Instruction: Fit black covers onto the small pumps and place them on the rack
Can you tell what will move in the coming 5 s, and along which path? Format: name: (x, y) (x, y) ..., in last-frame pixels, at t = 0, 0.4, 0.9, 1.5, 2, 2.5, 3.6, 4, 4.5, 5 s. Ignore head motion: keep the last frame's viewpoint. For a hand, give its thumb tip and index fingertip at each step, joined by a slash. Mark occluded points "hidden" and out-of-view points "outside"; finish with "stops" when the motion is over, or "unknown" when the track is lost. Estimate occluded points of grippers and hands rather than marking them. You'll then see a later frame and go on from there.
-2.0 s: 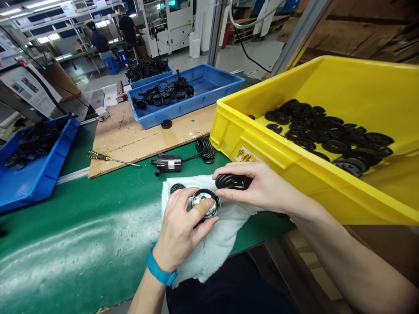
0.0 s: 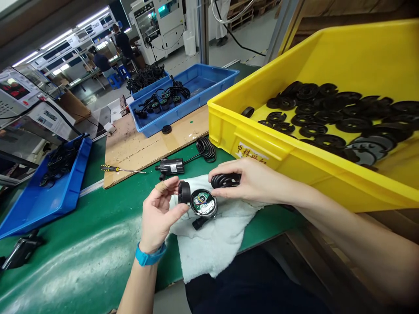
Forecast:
round black patterned cover: (184, 192) (180, 190) (161, 203) (196, 204) (202, 202) (203, 203) (203, 204) (203, 203) (202, 199) (204, 199)
left hand: (189, 204)/(176, 178) (181, 196)/(180, 179) (158, 206)/(163, 191) (209, 215)/(191, 187) (209, 210)/(202, 181) (214, 211)/(203, 189) (219, 214)/(203, 189) (219, 213)/(200, 189) (215, 207)/(199, 187) (215, 204)/(200, 185)

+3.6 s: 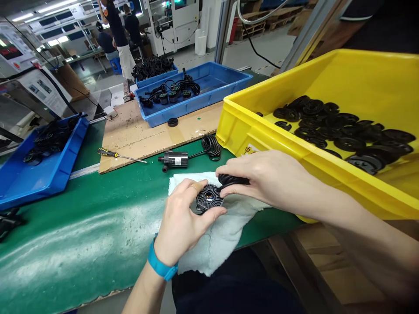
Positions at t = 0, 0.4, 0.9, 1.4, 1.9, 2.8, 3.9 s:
small black pump with coiled cable: (209, 201) (207, 203) (206, 200) (211, 197) (215, 199) (218, 197) (222, 210)
round black patterned cover: (209, 197) (209, 197) (208, 193) (211, 193) (212, 193) (215, 192) (216, 210)
left hand: (227, 208)/(212, 183) (226, 207)/(208, 182) (223, 201)/(207, 180) (222, 198)/(208, 178) (211, 191)/(208, 180) (212, 182)/(203, 182) (210, 204)/(214, 200)
right hand: (217, 190)/(220, 181) (217, 190)/(218, 178) (215, 184)/(215, 170) (226, 192)/(214, 184) (220, 187)/(207, 177) (225, 183)/(216, 179) (225, 212)/(209, 186)

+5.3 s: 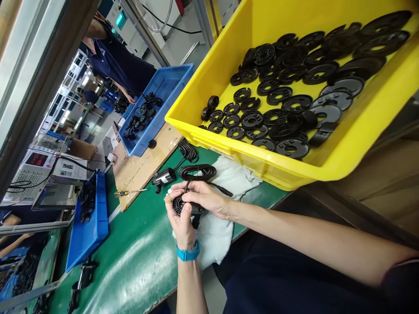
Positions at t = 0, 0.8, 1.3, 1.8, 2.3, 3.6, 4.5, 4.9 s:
small black pump with coiled cable: (190, 209) (188, 210) (183, 211) (190, 212) (187, 213) (186, 211) (183, 217) (185, 215)
round black patterned cover: (181, 206) (186, 207) (182, 211) (189, 210) (186, 213) (181, 209) hidden hidden
left hand: (187, 203)/(179, 194) (193, 205)/(184, 197) (196, 204)/(184, 192) (199, 208)/(188, 197) (199, 208)/(183, 199) (182, 209)/(182, 200) (165, 187)/(176, 194) (178, 189)/(171, 176)
right hand: (181, 199)/(172, 191) (183, 182)/(173, 189) (179, 200)/(185, 202) (193, 193)/(193, 201) (186, 187)/(179, 195) (181, 215)/(178, 207) (182, 224)/(178, 213) (180, 228)/(176, 216)

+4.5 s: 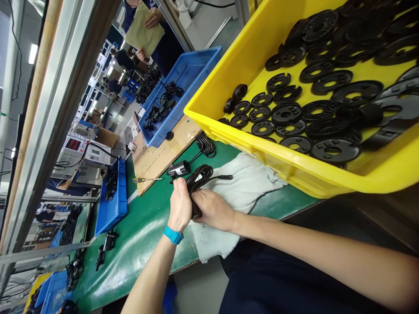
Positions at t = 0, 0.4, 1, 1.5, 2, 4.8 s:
small black pump with coiled cable: (194, 208) (196, 206) (192, 211) (198, 211) (197, 211) (181, 183)
left hand: (179, 178)/(190, 185) (192, 181)/(186, 168) (172, 170)/(193, 187) (182, 170)/(195, 188) (174, 181)/(198, 194) (178, 176)/(179, 175)
right hand: (193, 214)/(190, 203) (191, 217)/(188, 206) (191, 219)/(186, 203) (192, 216)/(190, 210) (195, 214)/(188, 201) (191, 175)/(189, 192)

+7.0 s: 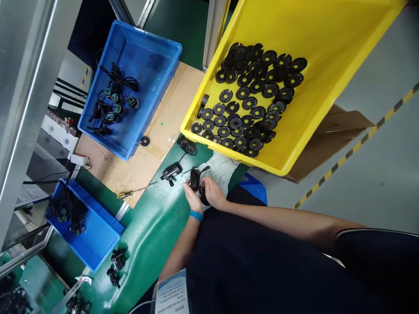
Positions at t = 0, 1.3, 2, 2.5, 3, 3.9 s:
right hand: (205, 179)/(200, 182) (204, 201)/(198, 189) (206, 206)/(200, 197) (206, 205)/(200, 197) (204, 202)/(197, 192) (203, 205)/(197, 193)

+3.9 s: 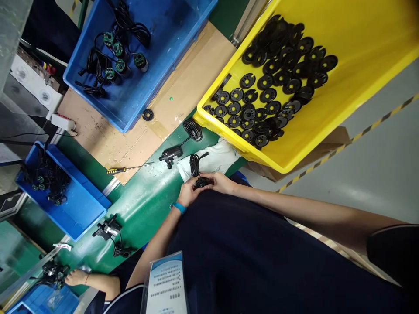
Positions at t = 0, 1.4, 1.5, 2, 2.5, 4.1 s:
small black pump with coiled cable: (202, 182) (168, 216) (168, 218) (161, 228) (156, 235) (255, 286)
round black patterned cover: hidden (154, 207) (155, 210) (153, 226) (147, 232) (253, 287)
left hand: (204, 188)/(202, 177) (160, 225)/(161, 194) (158, 231)/(160, 199) (157, 242)/(151, 215) (146, 242)/(144, 225) (249, 278)/(249, 297)
right hand: (200, 190)/(194, 178) (169, 180)/(164, 172) (166, 185)/(157, 176) (150, 209)/(139, 199) (155, 219)/(148, 211) (243, 307)/(238, 302)

